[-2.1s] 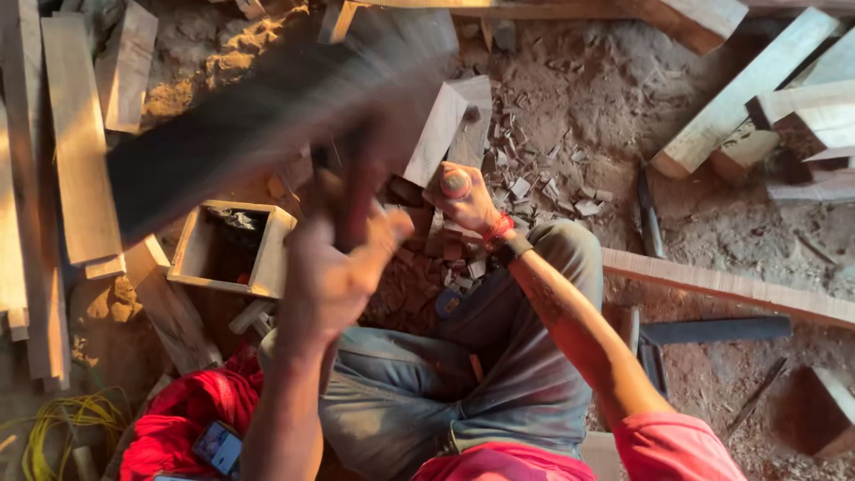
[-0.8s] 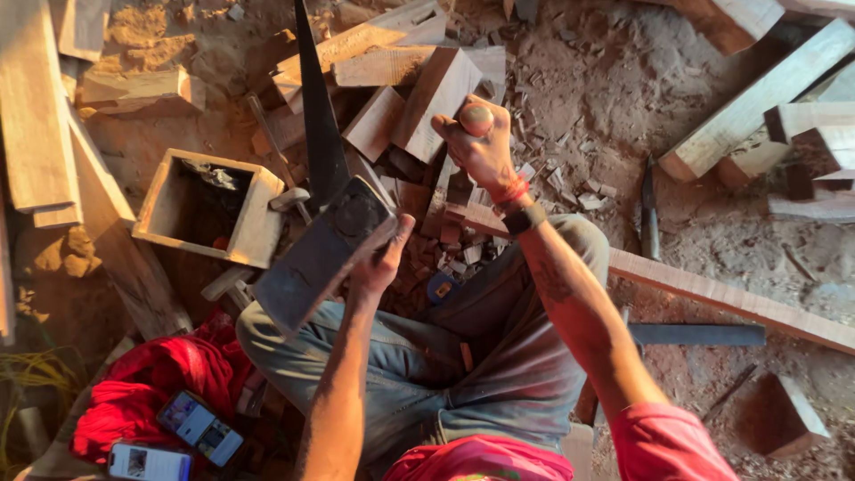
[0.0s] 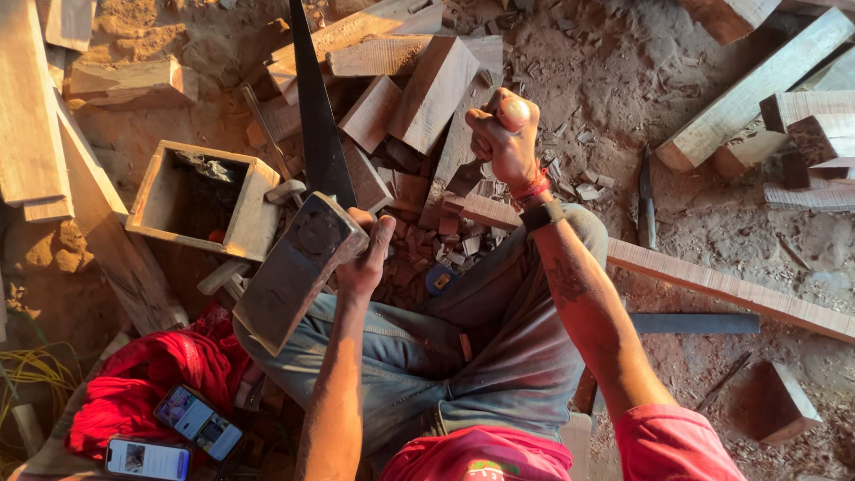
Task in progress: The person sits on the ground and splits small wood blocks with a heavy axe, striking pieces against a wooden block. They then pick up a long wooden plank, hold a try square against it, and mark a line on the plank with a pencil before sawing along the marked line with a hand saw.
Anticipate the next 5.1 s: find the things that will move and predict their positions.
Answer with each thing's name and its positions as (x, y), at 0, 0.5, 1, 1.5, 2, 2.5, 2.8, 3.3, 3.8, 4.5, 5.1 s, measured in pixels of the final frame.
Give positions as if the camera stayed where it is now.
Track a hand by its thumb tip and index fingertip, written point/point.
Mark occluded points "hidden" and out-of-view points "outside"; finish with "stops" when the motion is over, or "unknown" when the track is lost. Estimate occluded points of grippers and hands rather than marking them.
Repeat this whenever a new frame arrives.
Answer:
heavy axe (adze) with wooden handle: (321, 257) (236, 141) (423, 116) (193, 139) (151, 107) (444, 121) (271, 214) (296, 256) (307, 269) (312, 291) (307, 288)
chisel with red handle: (505, 123) (484, 141) (483, 157) (511, 150) (475, 162) (476, 167) (422, 150) (527, 193) (604, 200) (581, 182) (567, 180)
long wooden plank: (675, 271) (675, 271) (675, 271) (675, 271) (675, 271) (675, 271) (675, 271) (707, 299) (691, 307) (804, 398) (733, 328)
left hand: (388, 223)/(378, 235) (386, 191)/(340, 148) (436, 214)/(408, 208) (371, 193)/(326, 211) (363, 205)/(321, 200) (444, 225)/(417, 197) (402, 197)/(380, 223) (363, 233)/(356, 253) (368, 248)/(367, 242) (373, 257)/(374, 258) (375, 241)/(361, 266)
right hand: (470, 110)/(492, 124) (451, 148)/(471, 154) (451, 165)/(466, 168) (472, 155)/(495, 161) (440, 169)/(461, 172) (460, 171)/(467, 169) (404, 156)/(426, 155) (488, 218)/(489, 214) (486, 226)/(480, 181) (460, 233)/(489, 232) (466, 219)/(497, 202)

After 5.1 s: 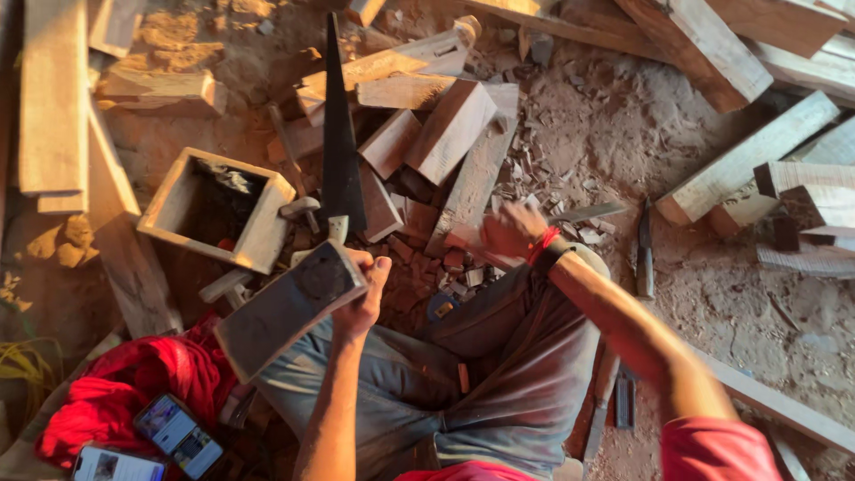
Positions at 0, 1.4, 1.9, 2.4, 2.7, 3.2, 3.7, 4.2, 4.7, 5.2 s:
heavy axe (adze) with wooden handle: (314, 297) (315, 270) (453, 211) (326, 226) (316, 260) (316, 275) (336, 255) (447, 209) (445, 215) (438, 216)
chisel with red handle: (568, 216) (491, 193) (509, 183) (526, 172) (506, 164) (516, 166) (488, 195) hidden hidden hidden
long wooden plank: (715, 370) (657, 344) stops
left hand: (384, 257)/(368, 280) (401, 248)/(384, 260) (435, 245)/(418, 235) (420, 234)/(410, 238) (388, 239)/(378, 256) (389, 246)/(376, 261) (416, 253)/(400, 258) (437, 261)/(425, 221) (430, 254)/(416, 219) (425, 260)/(410, 233)
right hand: (469, 244)/(499, 230) (460, 199)/(477, 201) (455, 220)/(466, 197) (499, 160)/(508, 174) (475, 162)/(495, 172) (481, 158)/(502, 171) (461, 191)/(476, 195) (458, 214)/(470, 191) (449, 218)/(453, 209) (443, 224)/(446, 212)

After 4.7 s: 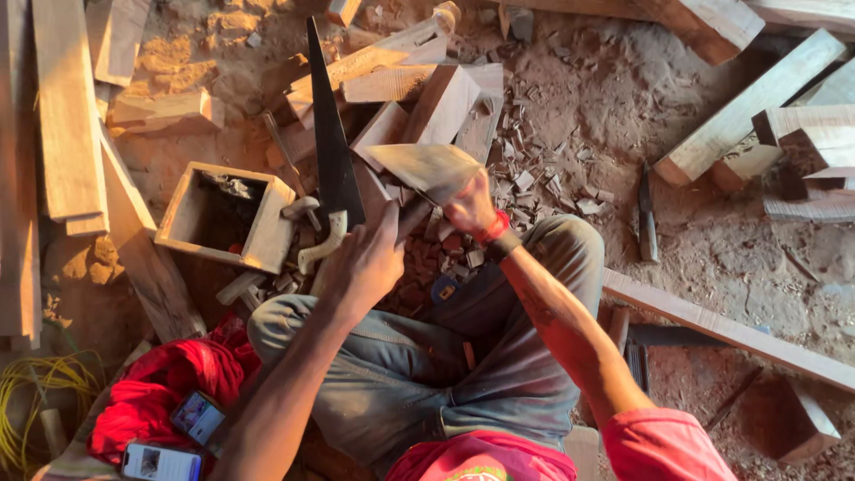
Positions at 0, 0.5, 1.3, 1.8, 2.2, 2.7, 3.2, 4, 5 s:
heavy axe (adze) with wooden handle: (421, 187) (418, 192) (329, 207) (417, 189) (403, 156) (415, 170) (392, 186) (345, 216) (373, 213)
chisel with red handle: hidden hidden (490, 173) (488, 196) (480, 183) (472, 192) (522, 138) (511, 141) (493, 136)
left hand: (410, 226)/(393, 195) (410, 235)/(393, 211) (382, 254)/(352, 243) (414, 245)/(398, 232) (423, 218)/(403, 211) (416, 231)/(403, 222) (407, 253)/(383, 240) (398, 265)/(370, 256) (420, 261)/(395, 253)
right hand: (435, 194)/(438, 185) (434, 203)/(436, 191) (445, 172)/(460, 182) (454, 193)/(454, 187) (450, 186)/(451, 175) (449, 200)/(446, 188) (497, 130)/(509, 136) (478, 125)/(491, 131) (456, 130)/(471, 139)

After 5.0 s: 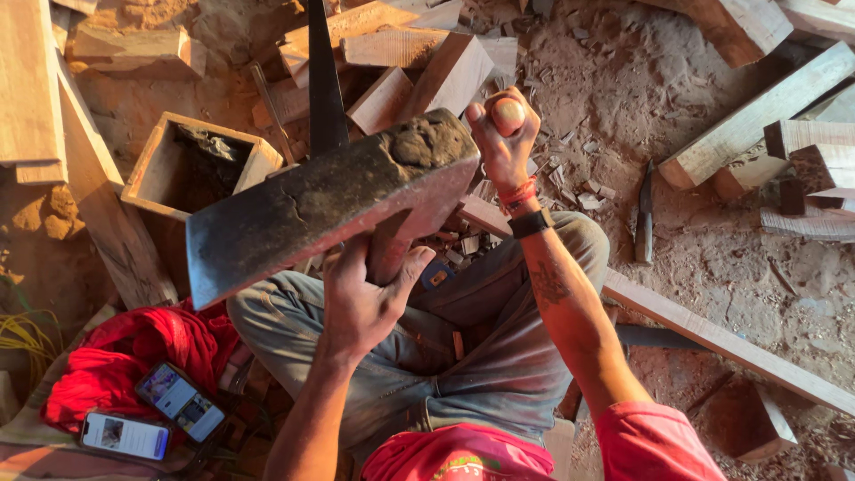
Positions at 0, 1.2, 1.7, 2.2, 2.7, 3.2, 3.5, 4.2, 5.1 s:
heavy axe (adze) with wooden handle: (381, 194) (435, 136) (385, 138) (343, 217) (349, 227) (357, 238) (388, 158) (465, 149) (466, 162)
chisel with red handle: (505, 118) (499, 139) (532, 144) stops
long wooden plank: (655, 306) (655, 306) (655, 306) (644, 314) (651, 276) (653, 294) (652, 291) (634, 281) (632, 280)
left hand: (428, 252)/(400, 240) (426, 211)/(405, 182) (435, 196)/(422, 174) (395, 219)/(394, 211) (402, 230)/(400, 224) (396, 252)/(387, 233) (403, 240)/(395, 219) (436, 227)/(434, 245) (447, 226)/(444, 241)
right hand: (472, 108)/(486, 119) (488, 135)/(486, 120) (472, 178)/(460, 164) (451, 210)/(458, 193) (511, 210)/(526, 189) (501, 231)/(516, 189) (497, 232)/(511, 190) (498, 231)/(511, 195) (499, 233)/(513, 198)

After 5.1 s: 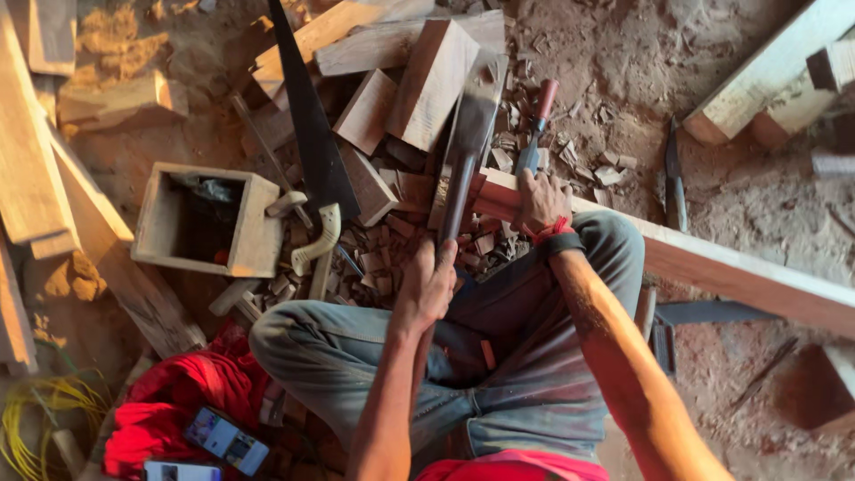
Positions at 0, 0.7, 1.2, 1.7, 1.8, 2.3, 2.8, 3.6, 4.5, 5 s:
heavy axe (adze) with wooden handle: (464, 163) (461, 105) (447, 95) (455, 143) (453, 103) (439, 122) (452, 157) (466, 106) (454, 155) (450, 151)
left hand: (453, 237)/(453, 251) (438, 224)/(448, 230) (432, 218)/(446, 232) (441, 226)/(443, 247) (430, 218)/(438, 228) (432, 217)/(427, 259) (444, 227)/(441, 260) (446, 213)/(447, 233) (440, 228)/(440, 248) (441, 221)/(443, 245)

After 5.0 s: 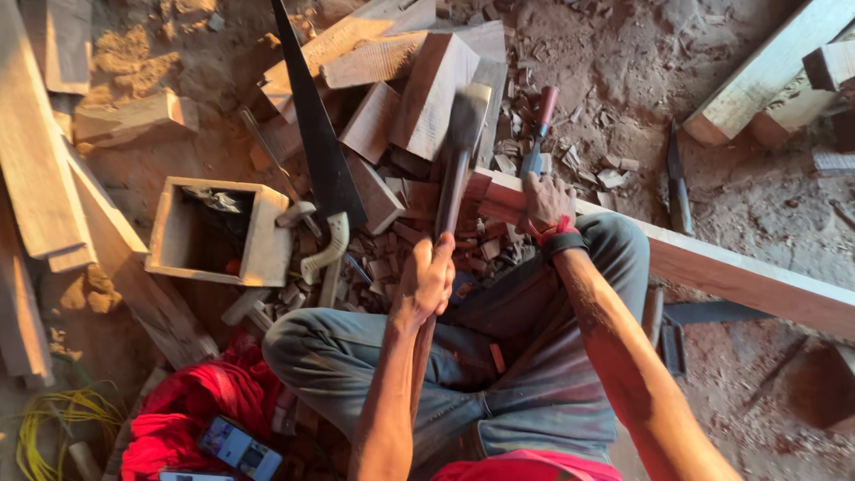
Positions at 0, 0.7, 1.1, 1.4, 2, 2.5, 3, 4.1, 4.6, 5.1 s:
heavy axe (adze) with wooden handle: (457, 163) (445, 218) (446, 221) (447, 218) (446, 218) (468, 133) (485, 113) (478, 111) (475, 95) (468, 105)
long wooden plank: (676, 259) (673, 254) (687, 251) (696, 232) (688, 227) (686, 235) (683, 236) stops
left hand: (449, 231)/(451, 255) (434, 275)/(435, 290) (436, 281)/(439, 294) (438, 276)/(439, 290) (437, 280)/(446, 282) (455, 237)/(465, 236) (467, 229)/(476, 230) (460, 230)/(468, 230) (457, 220)/(468, 220) (453, 220)/(465, 220)
right hand: (521, 227)/(530, 186) (521, 215)/(524, 168) (518, 189)/(524, 162) (532, 200)/(535, 177) (516, 213)/(530, 172) (508, 219)/(532, 181) (517, 210)/(532, 176) (508, 224)/(532, 184) stops

